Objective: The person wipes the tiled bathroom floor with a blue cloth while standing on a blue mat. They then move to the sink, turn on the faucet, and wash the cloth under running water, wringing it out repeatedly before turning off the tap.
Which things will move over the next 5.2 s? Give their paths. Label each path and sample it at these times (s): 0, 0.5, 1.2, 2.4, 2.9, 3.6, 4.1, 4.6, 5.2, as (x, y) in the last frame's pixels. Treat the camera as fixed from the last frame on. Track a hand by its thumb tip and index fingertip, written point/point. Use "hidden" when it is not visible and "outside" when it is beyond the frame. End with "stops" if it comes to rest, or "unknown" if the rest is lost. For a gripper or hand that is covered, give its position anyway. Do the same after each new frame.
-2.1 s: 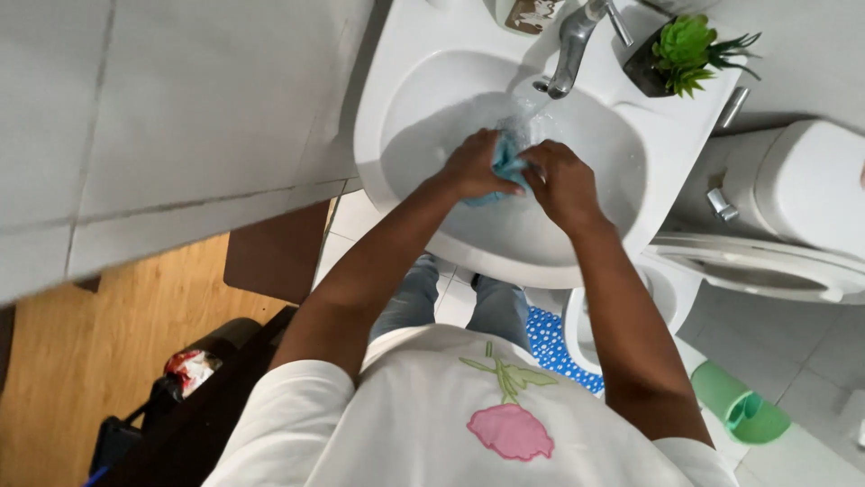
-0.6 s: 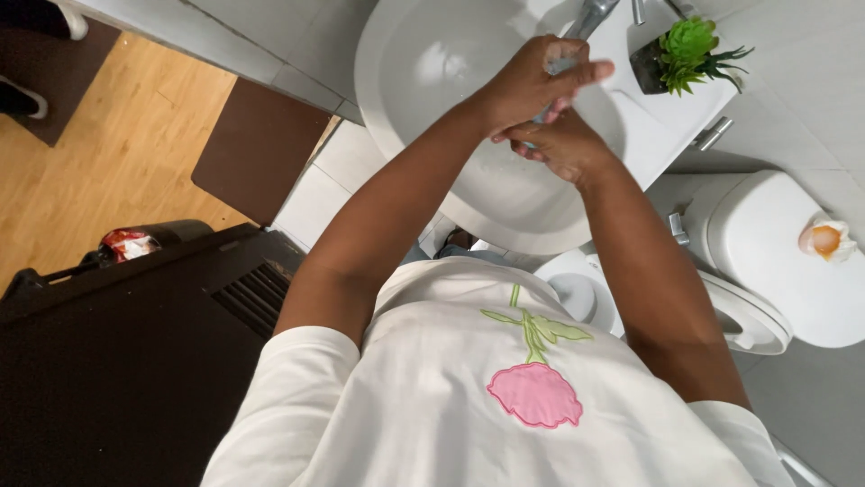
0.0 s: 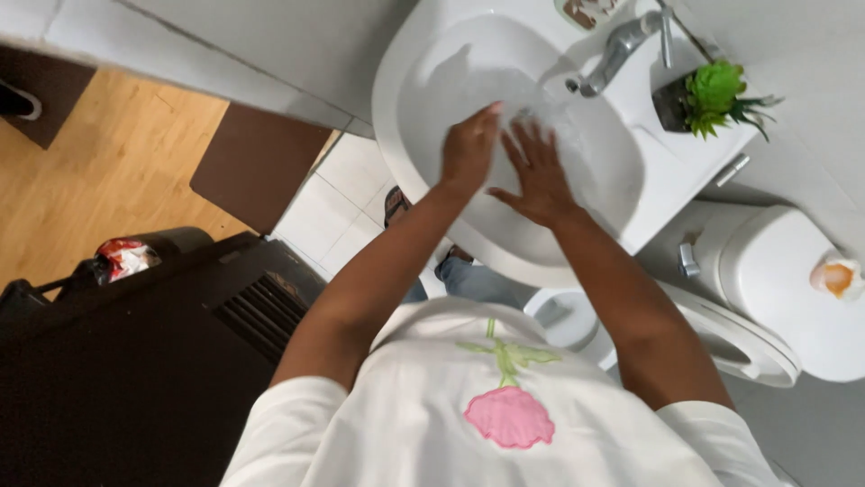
light blue cloth: (488, 156) (431, 157) (419, 166) (476, 142) (543, 185) (497, 158) (471, 143) (511, 155) (549, 147)
left hand: (491, 112)/(500, 108) (422, 102)/(434, 137) (404, 95)/(409, 136) (501, 132)/(498, 146) (522, 122)/(528, 156) (577, 155)/(540, 175) (499, 103)/(485, 131) (529, 154)/(531, 143) (480, 101)/(482, 76)
right hand: (493, 185)/(507, 136) (452, 96)/(488, 58) (509, 234)/(507, 203) (521, 176)/(516, 165) (623, 152)/(601, 140) (431, 184)/(443, 195) (440, 188)/(445, 173) (509, 170)/(531, 145) (606, 208)/(633, 182)

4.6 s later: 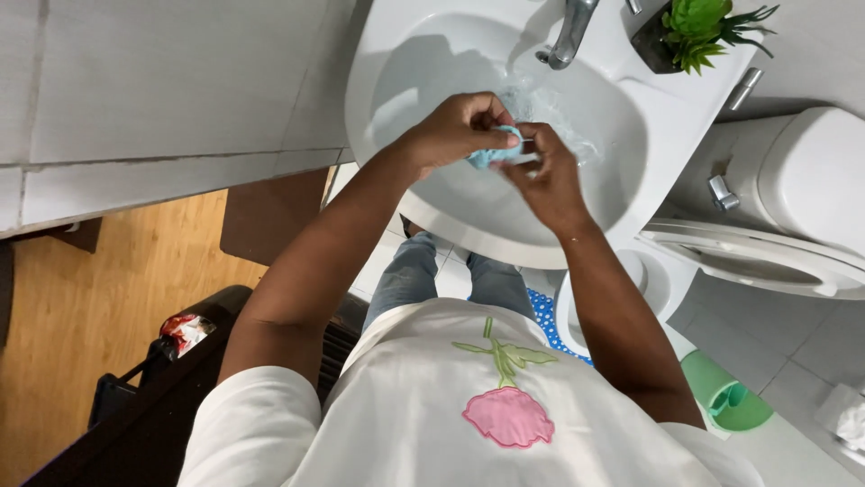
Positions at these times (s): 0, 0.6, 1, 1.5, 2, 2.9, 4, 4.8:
light blue cloth: (496, 147) (536, 121) (496, 100) (492, 143) (471, 129) (515, 73) (477, 125) (497, 123)
left hand: (512, 143)/(512, 130) (453, 99)/(448, 73) (477, 90)/(482, 108) (491, 97)/(506, 130) (460, 78)/(463, 107) (489, 66)/(486, 70) (484, 171)/(489, 157) (484, 74)/(472, 73)
right hand: (499, 160)/(513, 130) (613, 164)/(635, 128) (486, 117)/(525, 111) (505, 103)/(509, 104) (504, 134)/(533, 100) (505, 143)/(521, 132) (525, 172)/(532, 160) (515, 148)/(528, 126)

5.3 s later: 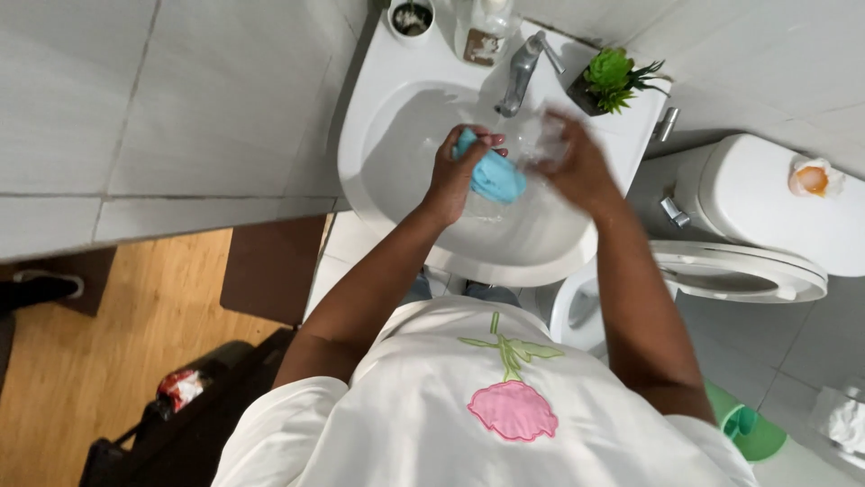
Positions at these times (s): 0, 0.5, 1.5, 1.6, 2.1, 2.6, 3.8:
light blue cloth: (492, 172) (466, 182) (511, 172) (508, 171) (494, 167) (480, 164) hidden
chrome faucet lever: (551, 54) (548, 55) (529, 50) stops
left hand: (489, 138)/(487, 133) (464, 148)/(465, 143) (492, 122)/(503, 122) (514, 124)/(525, 125) (547, 159)/(520, 177) (494, 110)/(496, 122) (536, 158)/(507, 183)
right hand: (524, 160)/(547, 108) (545, 80)/(547, 71) (532, 134)/(529, 138) (511, 147)/(507, 159) (460, 211)/(462, 210) (499, 163)/(490, 146) (423, 232)/(426, 223)

